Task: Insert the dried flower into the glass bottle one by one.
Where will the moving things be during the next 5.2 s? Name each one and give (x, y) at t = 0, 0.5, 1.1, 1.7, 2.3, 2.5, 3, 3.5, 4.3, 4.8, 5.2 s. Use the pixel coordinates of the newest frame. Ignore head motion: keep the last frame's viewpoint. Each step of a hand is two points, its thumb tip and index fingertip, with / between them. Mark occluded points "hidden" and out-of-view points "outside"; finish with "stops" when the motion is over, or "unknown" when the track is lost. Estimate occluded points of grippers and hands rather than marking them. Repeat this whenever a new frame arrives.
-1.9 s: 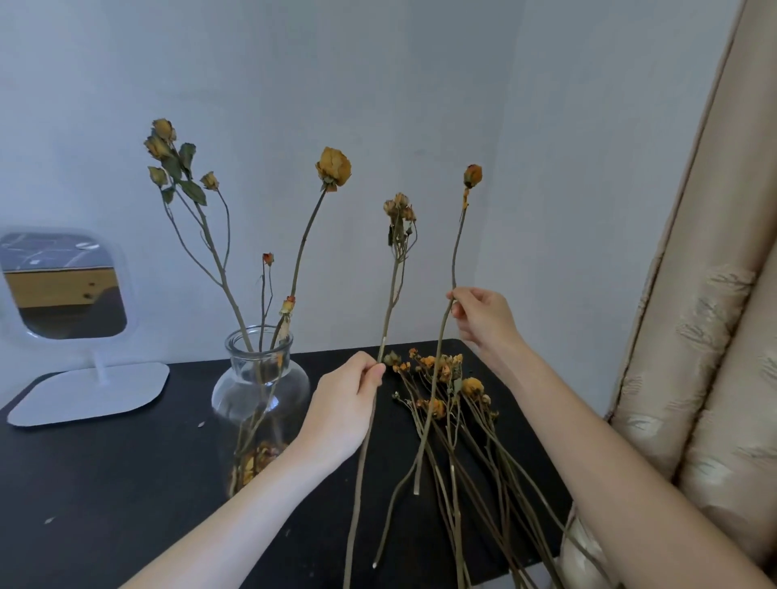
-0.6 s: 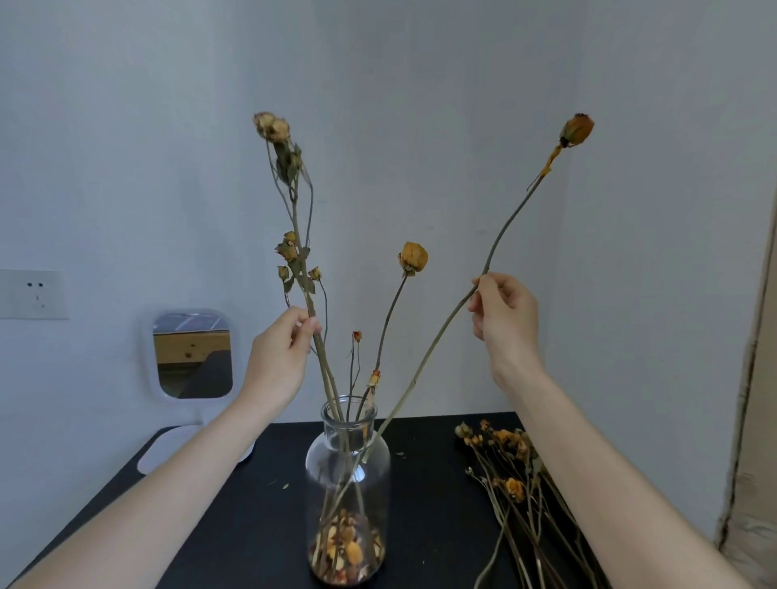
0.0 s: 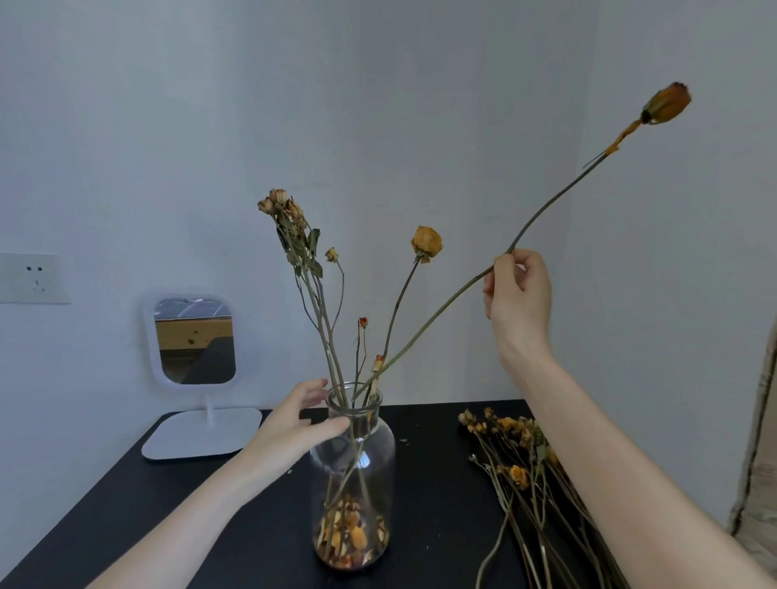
clear glass bottle: (352, 479) (362, 471) (366, 462) stops
dried orange rosebud with orange scrap on stem: (504, 257) (424, 325) (400, 343) (403, 348) (395, 365) stops
dried pale grey-green rose: (498, 488) (498, 488) (498, 488) (498, 488) (498, 488) (498, 488) (498, 488) (525, 495) (518, 503) (499, 488) (487, 487)
small dried red rose on crooked dark stem: hidden hidden hidden hidden hidden hidden hidden (532, 466) (539, 470) (543, 455) (554, 438)
left hand: (350, 417)/(338, 381) (390, 424)/(367, 393) (392, 416)/(367, 387) (390, 421)/(360, 378) (501, 503)/(497, 515) (502, 509)/(496, 518) (494, 507)/(495, 518) (523, 496)/(522, 523) (518, 497)/(522, 513) (500, 479)/(500, 488) (488, 483)/(489, 493)
right hand: (502, 258)/(495, 259) (415, 327)/(415, 328) (396, 347)/(390, 335) (396, 345)/(390, 349) (519, 489)/(527, 496) (520, 504)/(531, 507) (523, 512)/(533, 524) (524, 463)/(537, 482) (531, 462)/(528, 470) (539, 450)/(540, 468) (550, 432)/(549, 452)

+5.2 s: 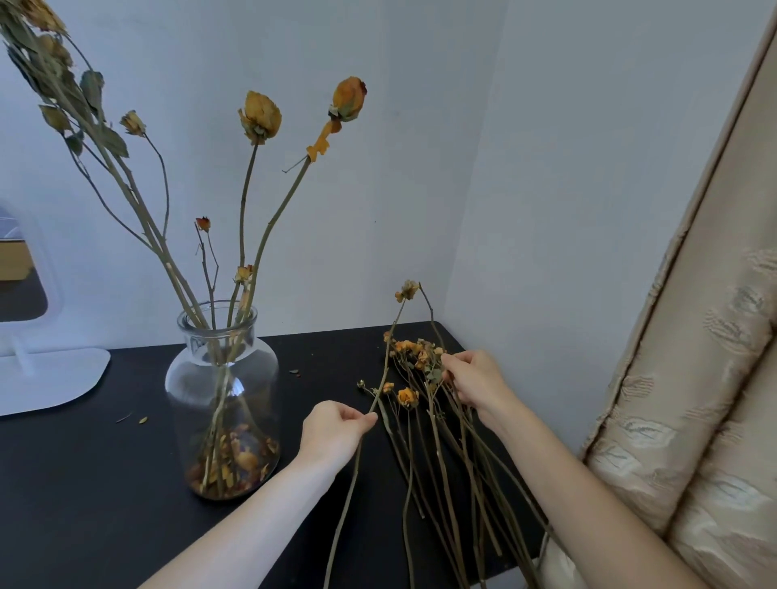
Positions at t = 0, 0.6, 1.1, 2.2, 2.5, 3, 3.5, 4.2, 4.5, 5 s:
dried pale grey-green rose: (367, 419) (355, 413) (351, 405) (206, 318) (80, 143) (146, 185) (242, 304) (237, 272) stops
small dried red rose on crooked dark stem: (446, 359) (428, 365) (415, 382) (438, 287) (393, 282) (378, 286) (388, 251) (399, 158) (328, 183) (280, 261)
left hand: (376, 409)/(375, 420) (360, 404)/(363, 418) (353, 396)/(356, 410) (208, 353)/(220, 370) (89, 154)/(102, 184) (151, 187)/(162, 206) (225, 300)/(215, 296) (262, 354)/(236, 327) (271, 352)/(238, 322) (269, 349)/(236, 315)
right hand: (443, 354)/(439, 374) (423, 361)/(420, 379) (409, 379)/(411, 396) (440, 263)/(430, 263) (391, 254)/(382, 257) (375, 258)/(368, 260) (390, 233)/(380, 233) (393, 160)/(379, 162) (318, 185)/(312, 190) (247, 269)/(251, 269)

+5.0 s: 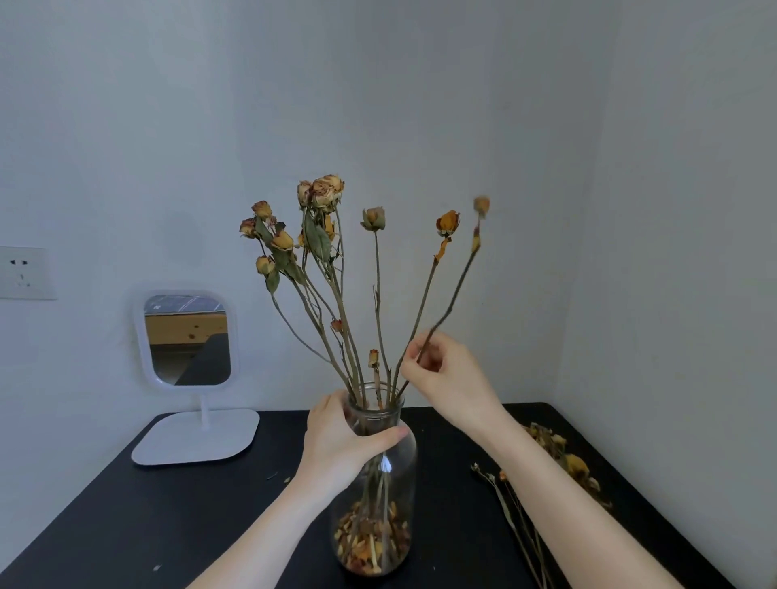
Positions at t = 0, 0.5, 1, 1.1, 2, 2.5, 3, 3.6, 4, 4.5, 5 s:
small dried red rose on crooked dark stem: (421, 350) (411, 358) (405, 377) stops
short dried stem with tiny dark bud: (507, 516) (507, 516) (507, 516) (507, 516) (503, 524) (514, 482) (478, 458) (334, 304) (373, 376) (394, 384) hidden
small dried red rose on short thin stem: hidden hidden hidden hidden hidden (535, 488) (535, 442) (512, 359) (502, 331) (502, 323) (486, 315)
left hand: (413, 428)/(377, 392) (411, 426)/(373, 392) (521, 584)/(510, 559) (538, 568)/(528, 553) (513, 520)/(505, 547) (523, 472)/(512, 484) (480, 478)/(479, 486) (348, 313)/(355, 319) (379, 380)/(376, 375) (386, 388)/(379, 384) (400, 433)/(377, 392)
right hand: (397, 357)/(402, 357) (406, 346)/(411, 353) (517, 417)/(513, 413) (541, 456)/(539, 458) (525, 529)/(549, 554) (530, 482)/(550, 517) (531, 429)/(532, 430) (506, 355)/(505, 363) (494, 333)/(494, 341) (496, 320)/(494, 326) (482, 314)/(479, 316)

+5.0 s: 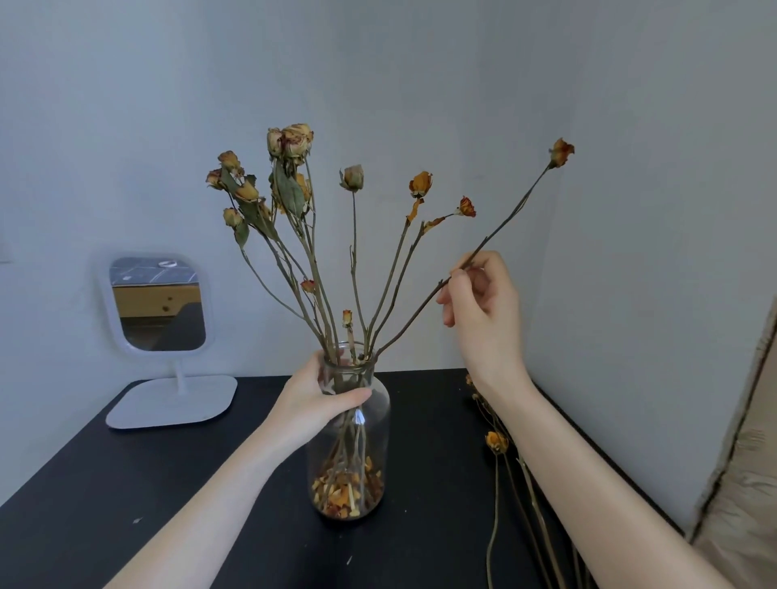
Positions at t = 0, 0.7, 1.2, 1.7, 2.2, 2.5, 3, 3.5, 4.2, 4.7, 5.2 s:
small dried red rose on short thin stem: (456, 272) (391, 310) (365, 352) (333, 367) stops
dried yellow rose on short wavy stem: (497, 516) (497, 516) (497, 516) (497, 516) (497, 516) (496, 524) (472, 514) (459, 475) (299, 300) (326, 299) (354, 362)
small dried orange rose on long thin stem: hidden hidden hidden hidden hidden (521, 477) (518, 475) (526, 420) (467, 391) stops
left hand: (374, 388)/(352, 351) (375, 387)/(346, 352) (375, 387)/(349, 351) (367, 389)/(331, 346) (478, 515)/(466, 507) (504, 494)/(480, 486) (480, 491)/(468, 496) (461, 454)/(460, 462) (298, 291)/(306, 303) (326, 294)/(327, 295) (355, 356)/(354, 350)
right hand: (453, 271)/(449, 271) (383, 309)/(383, 311) (365, 342)/(368, 334) (409, 363)/(406, 361) (526, 441)/(528, 440) (507, 472)/(513, 464) (509, 467)/(515, 480) (518, 409)/(519, 424) (461, 385)/(459, 398) (465, 383)/(463, 394) (460, 388)/(460, 399)

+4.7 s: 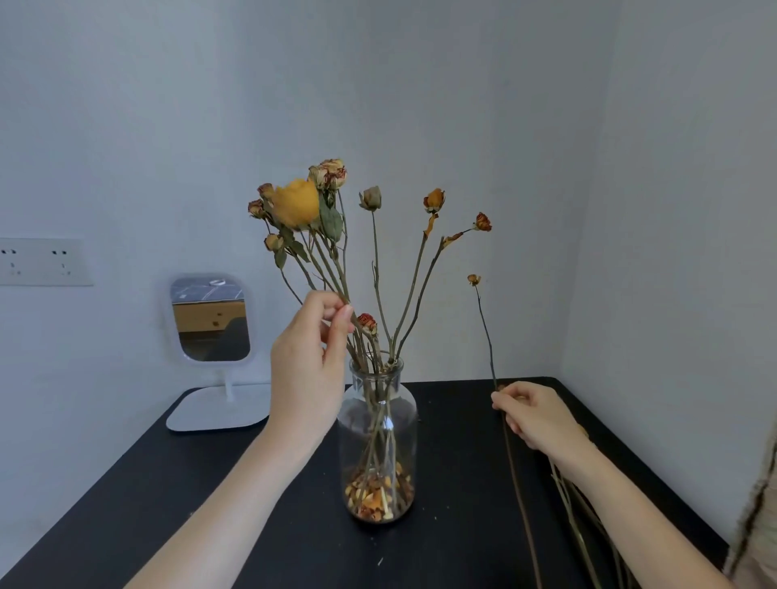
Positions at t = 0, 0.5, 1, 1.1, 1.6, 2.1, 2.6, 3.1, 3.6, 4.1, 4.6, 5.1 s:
clear glass bottle: (378, 443) (378, 443) (382, 443) (382, 441) (366, 442) (361, 440) (358, 441) (357, 443) (354, 438) stops
dried yellow rose on short wavy stem: (345, 311) (375, 369) (340, 355) stops
small dried orange rose on long thin stem: (498, 397) (495, 402) (497, 355) (500, 340) (545, 271) (569, 250) (549, 242) (541, 239) (534, 236) (391, 296) (386, 310) (370, 320)
left hand: (351, 307)/(352, 308) (381, 364)/(381, 358) (407, 390)/(360, 363) (408, 384)/(368, 363) (391, 391)/(364, 362) (380, 394)/(354, 361) (379, 389)/(345, 348) (380, 392)/(342, 346) (369, 393)/(349, 355) (383, 390)/(358, 354) stops
right hand: (491, 392)/(489, 403) (486, 397)/(487, 408) (495, 337)/(487, 349) (498, 326)/(487, 337) (541, 269)/(527, 282) (574, 246)/(553, 255) (548, 242)/(526, 250) (539, 237)/(517, 250) (535, 234)/(513, 247) (383, 305)/(384, 304) (375, 309)/(377, 307) (358, 315)/(361, 312)

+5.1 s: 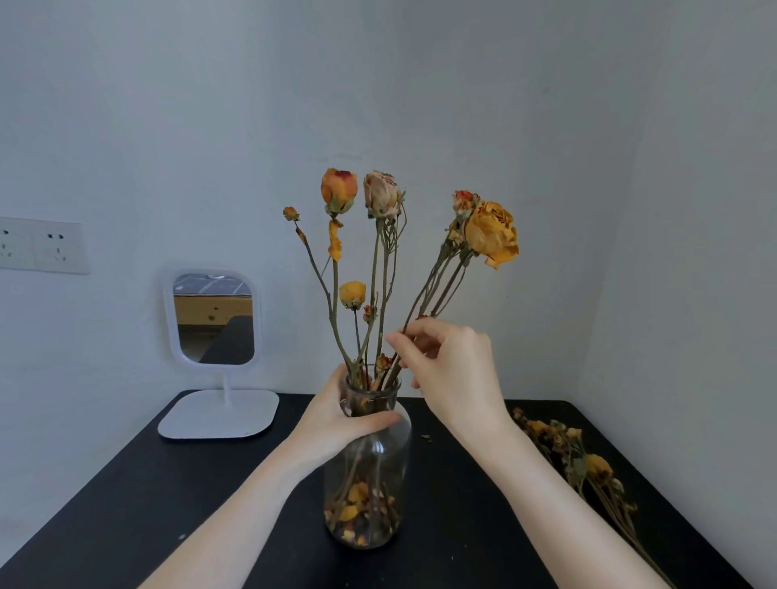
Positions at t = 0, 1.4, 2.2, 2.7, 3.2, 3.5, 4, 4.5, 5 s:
long leafy dried sprig with small yellow buds: (626, 557) (626, 557) (638, 559) (600, 555) (579, 541) (576, 538) (561, 523) (659, 484) (390, 350)
dried ruffled orange flower on long stem: hidden (681, 584) (681, 584) (668, 561) (659, 547) (651, 521) (636, 508) (625, 454) (561, 417)
left hand: (405, 416)/(381, 365) (591, 540)/(573, 548) (561, 500)/(568, 532) (530, 484)/(537, 517) (516, 475)/(516, 504) (513, 470)/(512, 497) (503, 463)/(499, 491) (529, 439)/(523, 473) (373, 332)/(382, 360)
right hand: (389, 331)/(391, 327) (604, 511)/(607, 509) (576, 521)/(584, 544) (613, 522)/(641, 529) (616, 522)/(637, 535) (617, 493)/(628, 518) (607, 485)/(617, 504) (588, 397)/(588, 403) (528, 367)/(527, 372)

